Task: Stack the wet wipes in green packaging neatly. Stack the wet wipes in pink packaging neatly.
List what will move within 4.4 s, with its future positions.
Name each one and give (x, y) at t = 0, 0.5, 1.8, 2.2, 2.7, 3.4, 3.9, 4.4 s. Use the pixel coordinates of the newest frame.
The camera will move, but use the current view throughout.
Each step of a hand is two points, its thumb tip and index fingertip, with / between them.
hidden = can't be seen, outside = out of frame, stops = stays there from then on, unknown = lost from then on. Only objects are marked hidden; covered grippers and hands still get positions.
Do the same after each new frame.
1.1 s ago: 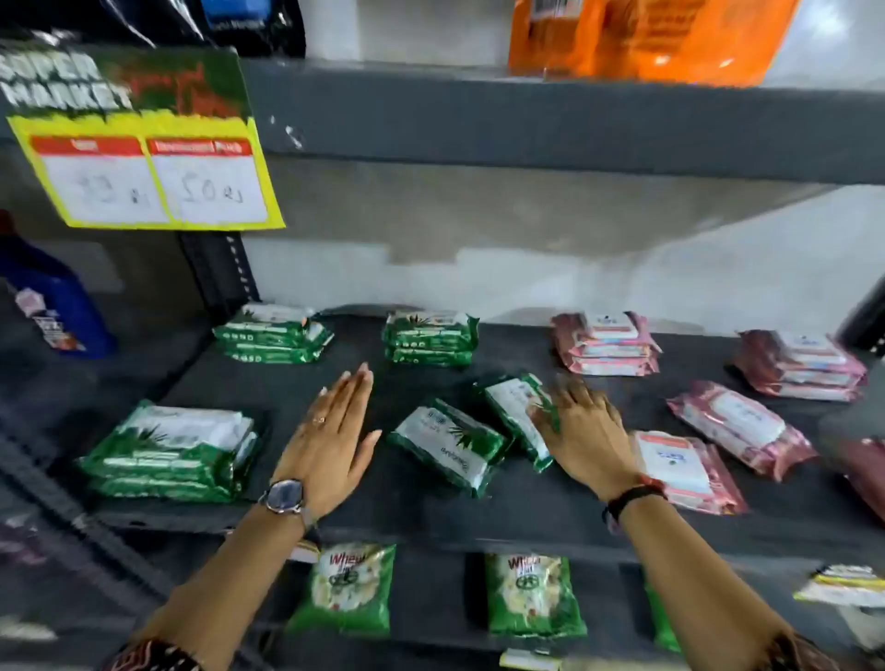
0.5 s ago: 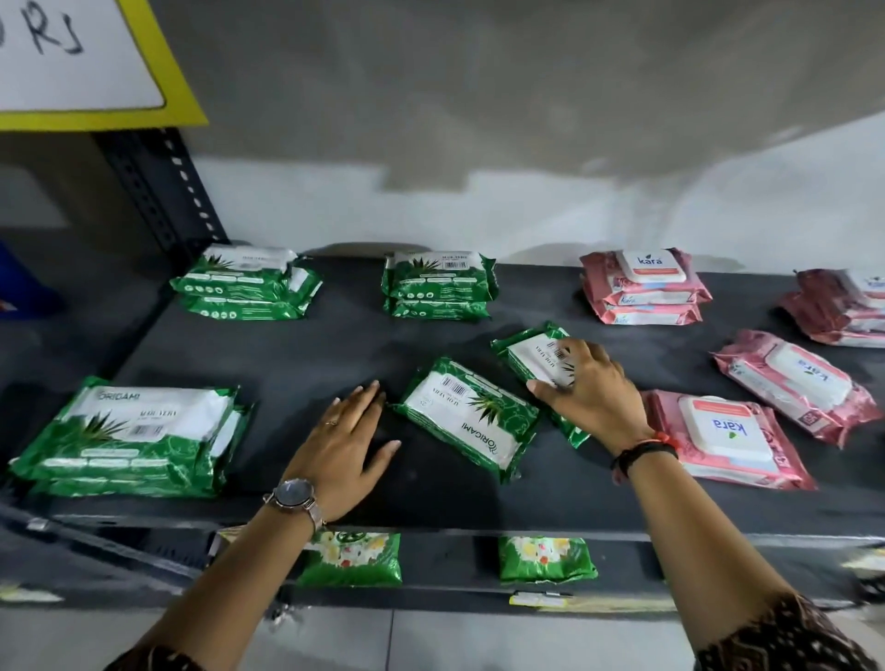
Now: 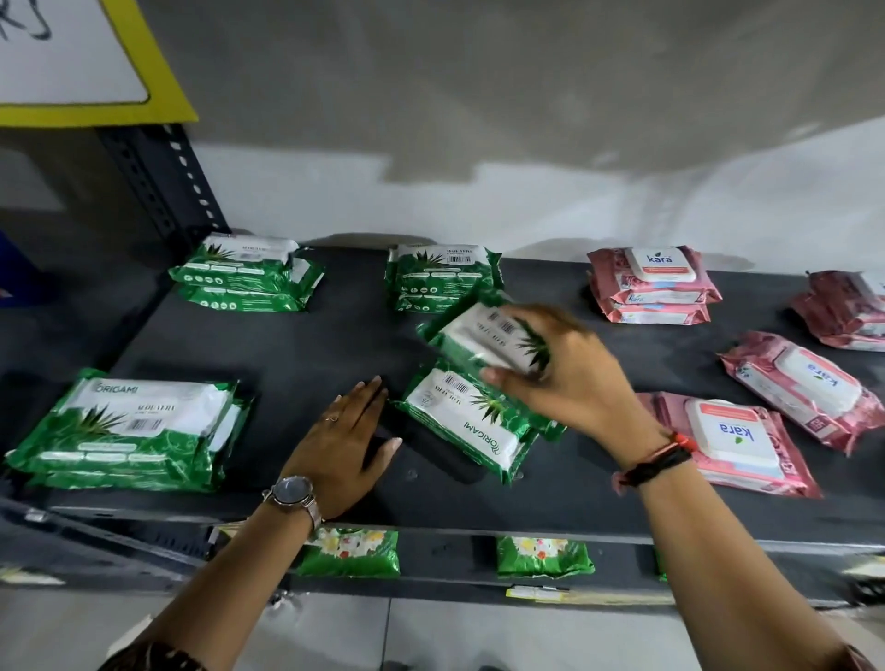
green Origami wet wipes pack: (492, 354) (462, 404) (472, 405) (463, 406) (442, 423) stops
green Origami wet wipes pack: (466, 419) (466, 419) (459, 449) (463, 456) (441, 475) (455, 475) stops
pink Kara wet wipes pack: (805, 387) (805, 387) (805, 387) (805, 387) (805, 387) (805, 387) (808, 389) (783, 409)
left hand: (405, 426)/(379, 394) (391, 412)/(361, 382) (440, 401)/(389, 385) (418, 376)/(405, 377) (411, 396)/(389, 382) (510, 365)/(459, 311) (608, 455)/(566, 429) (619, 447)/(573, 416)
right hand: (480, 373)/(498, 303) (472, 354)/(476, 328) (511, 334)/(503, 343) (514, 376)/(508, 387) (494, 403)/(484, 399) (626, 362)/(616, 346) (778, 397)/(800, 348) (772, 454)/(731, 361)

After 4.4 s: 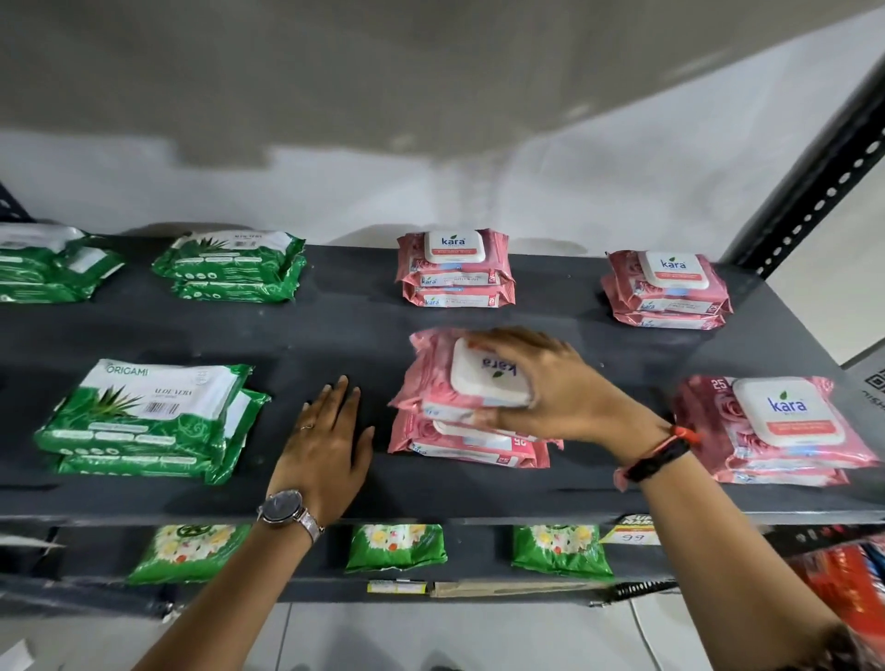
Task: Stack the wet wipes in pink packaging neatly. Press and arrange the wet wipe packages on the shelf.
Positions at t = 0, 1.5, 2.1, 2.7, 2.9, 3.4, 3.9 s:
pink Kara wet wipes pack: (473, 378) (479, 397) (475, 395) (476, 404) stops
pink Kara wet wipes pack: (470, 437) (463, 447) (476, 448) (476, 458) stops
left hand: (369, 427)/(351, 399) (447, 371)/(404, 374) (423, 369)/(411, 380) (435, 374)/(422, 375) (371, 354)/(337, 325) (196, 367)/(197, 332) (190, 381)/(210, 322)
right hand: (465, 424)/(460, 335) (533, 328)/(550, 303) (532, 359)/(523, 364) (525, 379)/(521, 379) (528, 354)/(547, 335) (415, 365)/(449, 316) (421, 372)/(445, 334)

